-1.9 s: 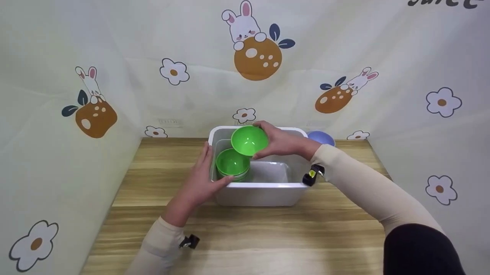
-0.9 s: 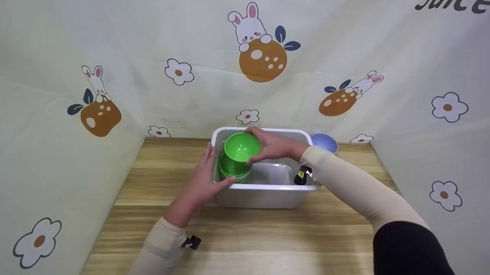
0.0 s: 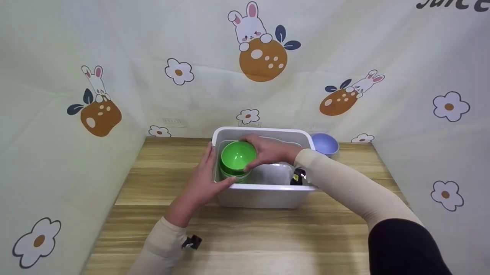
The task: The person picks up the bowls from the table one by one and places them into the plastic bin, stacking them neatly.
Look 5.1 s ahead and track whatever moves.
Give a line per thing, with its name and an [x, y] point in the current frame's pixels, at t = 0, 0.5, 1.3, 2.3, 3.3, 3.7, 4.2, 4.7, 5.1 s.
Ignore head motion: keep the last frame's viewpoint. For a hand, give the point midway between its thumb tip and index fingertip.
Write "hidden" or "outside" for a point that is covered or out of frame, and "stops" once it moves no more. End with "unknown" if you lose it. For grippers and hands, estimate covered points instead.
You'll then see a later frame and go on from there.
right hand: [238, 158] [236, 162] [235, 163] [263, 145] [326, 143] [327, 144] [327, 147] stops

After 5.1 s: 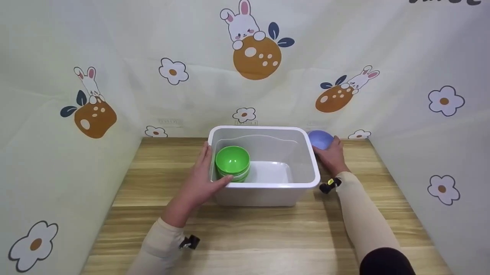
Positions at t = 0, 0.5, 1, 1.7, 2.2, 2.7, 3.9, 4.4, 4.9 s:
blue plastic bowl: [320, 141] [319, 141] [320, 142] [327, 138] [329, 135] [328, 130] [294, 131] [281, 132] [268, 134]
right hand: [321, 143] [319, 145] [319, 144] [327, 142] [328, 138] [328, 133] [293, 134] [280, 135] [267, 137]

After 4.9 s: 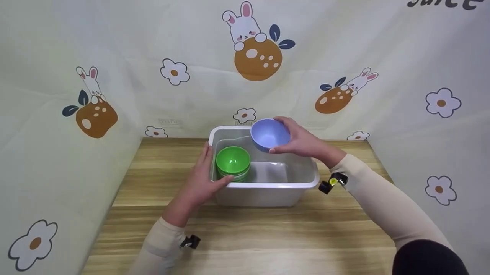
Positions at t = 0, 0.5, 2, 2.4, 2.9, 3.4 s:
blue plastic bowl: [269, 134] [259, 134] [234, 149] [233, 152] [233, 155] [232, 156]
right hand: [268, 137] [258, 136] [233, 151] [232, 154] [231, 157] [230, 159]

